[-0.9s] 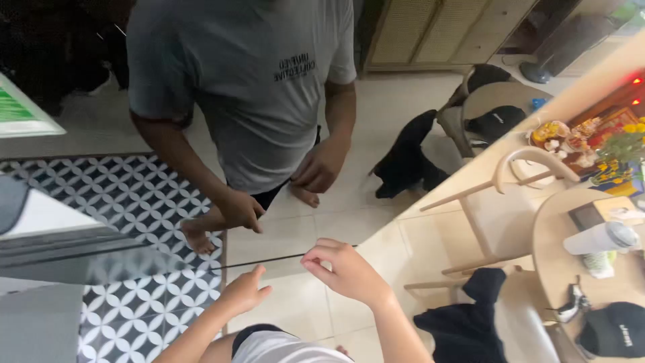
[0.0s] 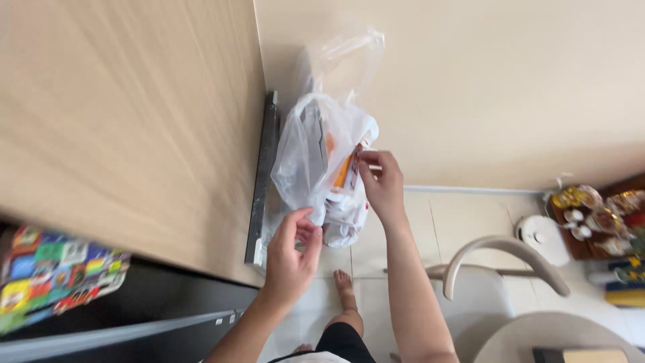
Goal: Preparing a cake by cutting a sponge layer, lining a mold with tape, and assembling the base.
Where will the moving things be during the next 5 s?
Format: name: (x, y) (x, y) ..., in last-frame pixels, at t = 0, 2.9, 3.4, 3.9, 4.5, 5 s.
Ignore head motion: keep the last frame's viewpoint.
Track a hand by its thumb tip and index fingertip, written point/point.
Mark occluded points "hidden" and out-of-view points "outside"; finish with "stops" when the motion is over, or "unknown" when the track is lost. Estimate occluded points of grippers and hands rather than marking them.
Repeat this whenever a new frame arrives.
left hand: (320, 232)/(312, 212) outside unknown

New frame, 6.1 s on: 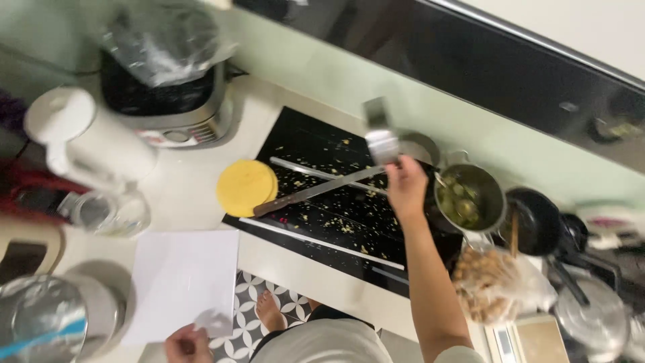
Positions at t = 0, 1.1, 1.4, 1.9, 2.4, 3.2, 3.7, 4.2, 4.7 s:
white square cake board: (184, 285) (203, 288) stops
large metal cake ring: (381, 131) (426, 214) (444, 221) (435, 195) (448, 262) (344, 260) (205, 287) (229, 265) (229, 265)
dark grey cloth: hidden outside (550, 276) (468, 247) (472, 225) (455, 268) (488, 258) (550, 323) outside
left hand: (199, 328)/(187, 328) (457, 257)/(456, 251) (496, 286)/(496, 275) (452, 260)/(449, 258) (462, 328)/(452, 321) (318, 291)/(319, 291) (235, 312)/(233, 305) (357, 327)/(358, 325) (360, 327)/(357, 302)
right hand: (389, 164)/(393, 162) outside (507, 257)/(503, 234) (461, 217)/(456, 208) (471, 240)/(439, 226) (451, 232)/(427, 240) (493, 249)/(478, 250) (607, 345)/(625, 355) outside

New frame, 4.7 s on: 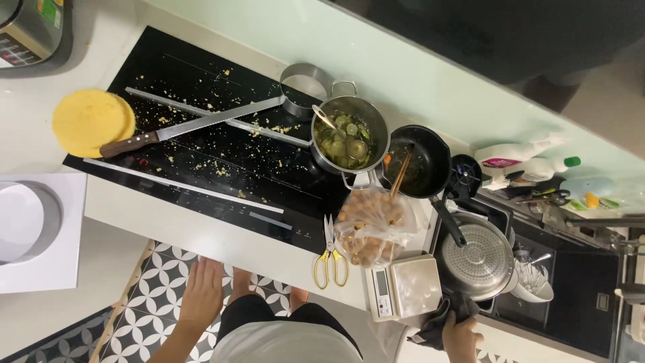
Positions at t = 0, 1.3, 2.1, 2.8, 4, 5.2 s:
large metal cake ring: (20, 222) (20, 222) (20, 222) (20, 222) (20, 222) outside
kitchen drawer: hidden (161, 250) (147, 307) (145, 301) stops
left hand: (218, 284)/(215, 258) (208, 282)/(222, 265) (194, 337)/(198, 334) (245, 259)/(244, 243) (180, 343)/(196, 337) outside
right hand: (449, 311)/(473, 325) (254, 287)/(257, 275) (247, 260)/(256, 248) (253, 273)/(251, 267) (297, 209)/(301, 213) (246, 230)/(243, 210)

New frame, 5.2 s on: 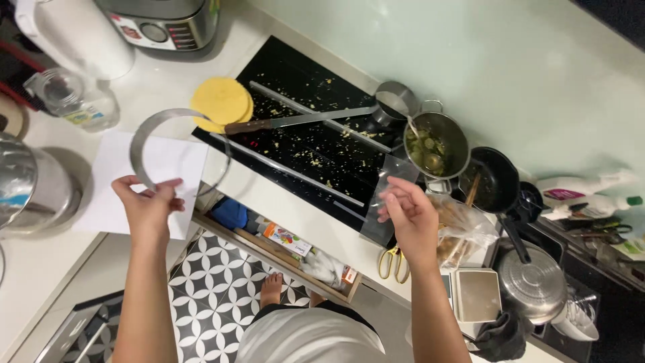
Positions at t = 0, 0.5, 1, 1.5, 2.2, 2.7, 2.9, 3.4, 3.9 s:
large metal cake ring: (180, 153) (359, 218) (369, 246) (386, 234) (394, 233) (372, 238) (364, 244) (363, 252) (369, 246)
left hand: (166, 189)/(140, 182) (358, 257)/(343, 208) (382, 228)/(387, 234) (354, 226)/(366, 196) (372, 193)/(381, 194) (375, 256)/(380, 232) (367, 230)/(367, 226) (375, 242)/(372, 240) (365, 229)/(365, 237)
right hand: (389, 197)/(388, 181) (410, 195)/(399, 180) (400, 218)/(398, 200) (402, 258)/(398, 245) (413, 285)/(413, 279) (383, 248)/(386, 232) (381, 233)/(386, 220) (392, 226)/(389, 223) (390, 235)/(387, 232)

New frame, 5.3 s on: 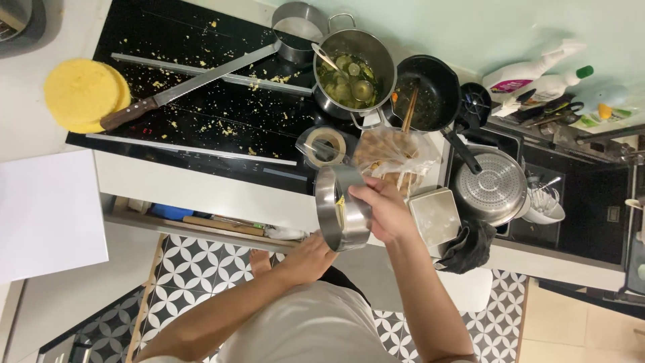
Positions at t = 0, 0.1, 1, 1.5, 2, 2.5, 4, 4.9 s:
large metal cake ring: (343, 208) (350, 210) (392, 253) (377, 243) (375, 241) (378, 245) (378, 239) (376, 195)
yellow-handled scissors: hidden hidden (293, 236) (315, 238) (317, 243) (322, 239) (333, 254) (282, 151)
left hand: (329, 257)/(340, 243) (338, 243)/(344, 230) (293, 251)/(289, 236) (315, 254)/(328, 229) (316, 259)/(331, 236) (326, 256)/(336, 242) (332, 266)/(343, 243) (273, 172)/(269, 169)
right hand: (355, 187)/(348, 179) (360, 191)/(352, 182) (384, 230)/(371, 209) (371, 228)/(358, 192) (365, 231)/(352, 193) (370, 234)/(358, 194) (376, 248)/(354, 206) (394, 250)/(375, 225)

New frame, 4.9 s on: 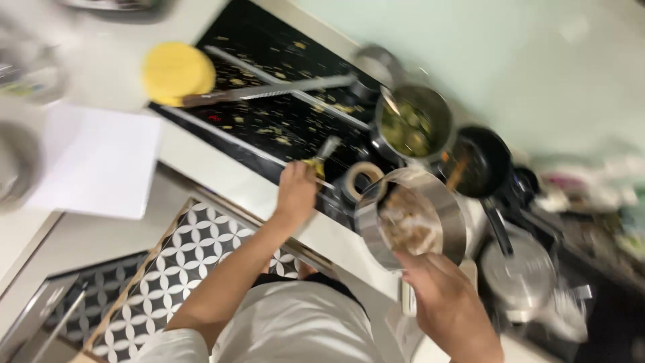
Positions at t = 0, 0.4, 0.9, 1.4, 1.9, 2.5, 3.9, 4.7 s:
large metal cake ring: (411, 220) (164, 163) (73, 147) (7, 137) (7, 137) (7, 137) (17, 141) (86, 127)
yellow-handled scissors: (319, 161) (336, 155) stops
cut strip of clear tape: (388, 227) (158, 170) (57, 145) (13, 32) outside (2, 117) (21, 140) (89, 126)
left hand: (312, 175)/(308, 172) (141, 190)/(125, 175) (66, 176)/(58, 176) (42, 235)/(53, 219) outside (17, 107)/(20, 101) (17, 152)/(7, 143) (258, 160)/(261, 157)
right hand: (409, 279)/(400, 248) (193, 218)/(169, 213) (134, 156)/(106, 157) (70, 38)/outside outside (0, 112)/outside (56, 121)/(33, 94) (351, 189)/(352, 180)

